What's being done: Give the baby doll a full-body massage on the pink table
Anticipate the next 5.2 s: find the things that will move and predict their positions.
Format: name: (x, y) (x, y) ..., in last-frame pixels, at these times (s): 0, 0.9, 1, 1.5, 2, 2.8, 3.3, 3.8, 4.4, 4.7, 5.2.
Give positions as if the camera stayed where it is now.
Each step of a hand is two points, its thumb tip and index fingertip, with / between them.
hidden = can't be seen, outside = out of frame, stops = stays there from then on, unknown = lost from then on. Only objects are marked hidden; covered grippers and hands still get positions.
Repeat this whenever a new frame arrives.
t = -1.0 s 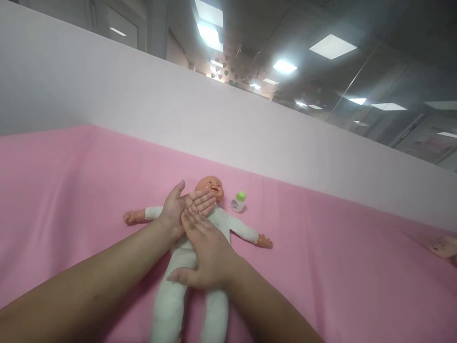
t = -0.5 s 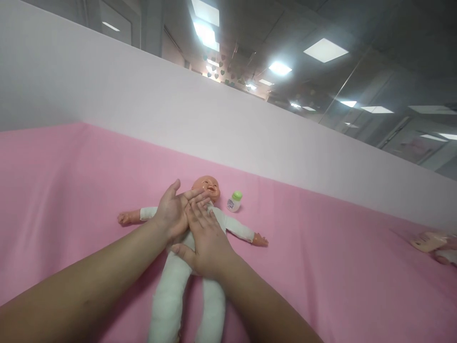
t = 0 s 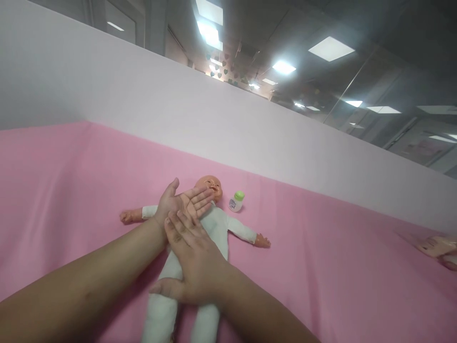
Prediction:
baby doll in white outfit: (199, 241) (199, 241) (199, 241) (199, 241) (199, 241) (199, 241) (199, 241) (199, 241) (201, 232) (198, 232) (198, 235)
left hand: (182, 179)/(209, 189) (184, 180)/(213, 190) (188, 182)/(216, 193) (174, 173)/(201, 183) (189, 181)/(217, 194) (178, 174)/(206, 183) (194, 182)/(220, 195) (197, 191)/(200, 200) (198, 201)/(196, 205) (198, 202)/(197, 207) (199, 215)/(205, 218)
right hand: (150, 293)/(165, 221) (159, 277)/(177, 210) (165, 260)/(182, 204) (176, 250)/(182, 210) (163, 262)/(179, 206) (169, 263)/(175, 215) (176, 243)/(193, 199) (193, 228)/(186, 221) (179, 292)/(164, 266) (188, 262)/(184, 227) (220, 217)/(216, 217)

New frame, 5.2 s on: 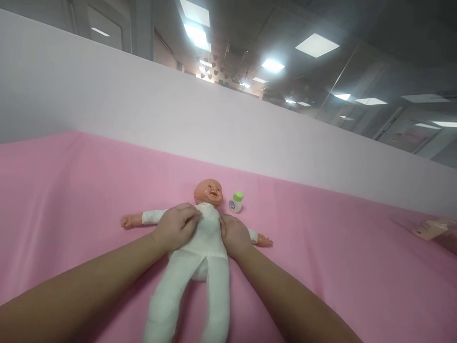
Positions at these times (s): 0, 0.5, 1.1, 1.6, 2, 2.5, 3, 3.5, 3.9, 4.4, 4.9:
left hand: (200, 221)/(206, 224) (216, 258)/(230, 241) (195, 214)/(200, 206) (192, 210)/(197, 204) (194, 211)/(197, 203) unknown
right hand: (221, 221)/(216, 221) (219, 230)/(213, 219) (217, 238)/(208, 218) (184, 294)/(172, 264) (203, 241)/(199, 218) (223, 223)/(213, 215) (223, 224)/(212, 213) (219, 229)/(212, 218) (183, 303)/(171, 267) (220, 224)/(215, 211) (228, 226)/(218, 217)

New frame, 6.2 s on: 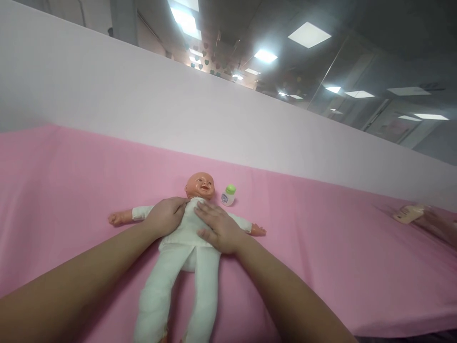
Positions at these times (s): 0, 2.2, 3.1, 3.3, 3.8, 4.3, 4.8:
left hand: (185, 206)/(192, 204) (140, 194)/(137, 193) (144, 190)/(143, 190) (144, 193)/(145, 188) (145, 190)/(141, 193) (142, 192)/(143, 192) (147, 192)/(143, 193)
right hand: (196, 234)/(193, 210) (249, 204)/(249, 204) (249, 204)/(248, 205) (250, 207)/(249, 204) (247, 207)/(251, 209) (251, 205)/(250, 204) (247, 209)/(249, 208)

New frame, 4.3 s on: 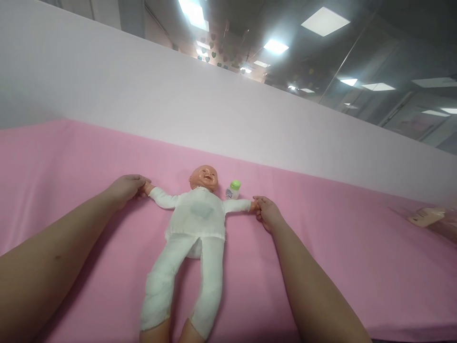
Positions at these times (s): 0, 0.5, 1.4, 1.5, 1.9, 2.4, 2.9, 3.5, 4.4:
right hand: (255, 200)/(254, 199) (250, 204)/(253, 203) (251, 205)/(252, 203) (251, 205)/(252, 204) (252, 197)/(252, 207) (257, 206)/(256, 201) (254, 199)/(257, 208) (253, 206)/(254, 204) (254, 207)/(253, 203)

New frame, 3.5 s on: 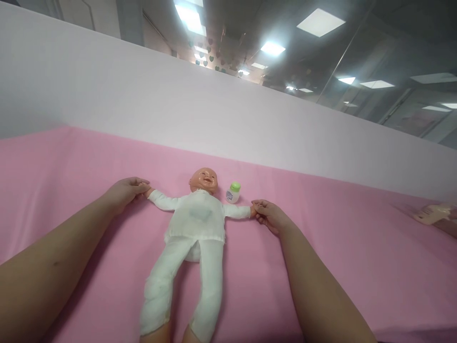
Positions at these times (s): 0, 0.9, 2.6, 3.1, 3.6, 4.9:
left hand: (151, 188)/(149, 185) (149, 189)/(151, 185) (159, 184)/(153, 182) (180, 224)/(194, 219) unknown
right hand: (254, 207)/(254, 205) (254, 208)/(253, 204) (247, 203)/(252, 200) (218, 232)/(204, 226) (249, 199)/(248, 194) (251, 196)/(252, 192)

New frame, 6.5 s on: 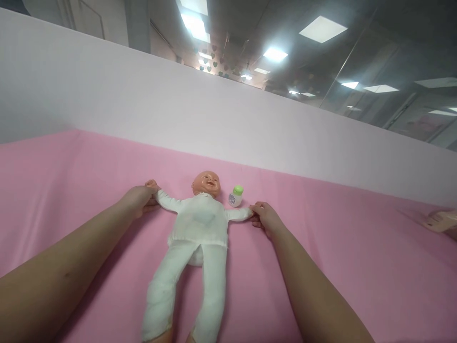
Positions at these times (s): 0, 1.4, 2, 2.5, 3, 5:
left hand: (162, 190)/(158, 190) (159, 193)/(156, 192) (189, 212)/(193, 205) (185, 201)/(185, 200) (161, 192)/(157, 190) (181, 206)/(183, 198)
right hand: (249, 206)/(253, 203) (252, 204)/(256, 203) (229, 222)/(226, 210) (234, 211)/(236, 200) (249, 205)/(254, 204) (235, 210)/(242, 194)

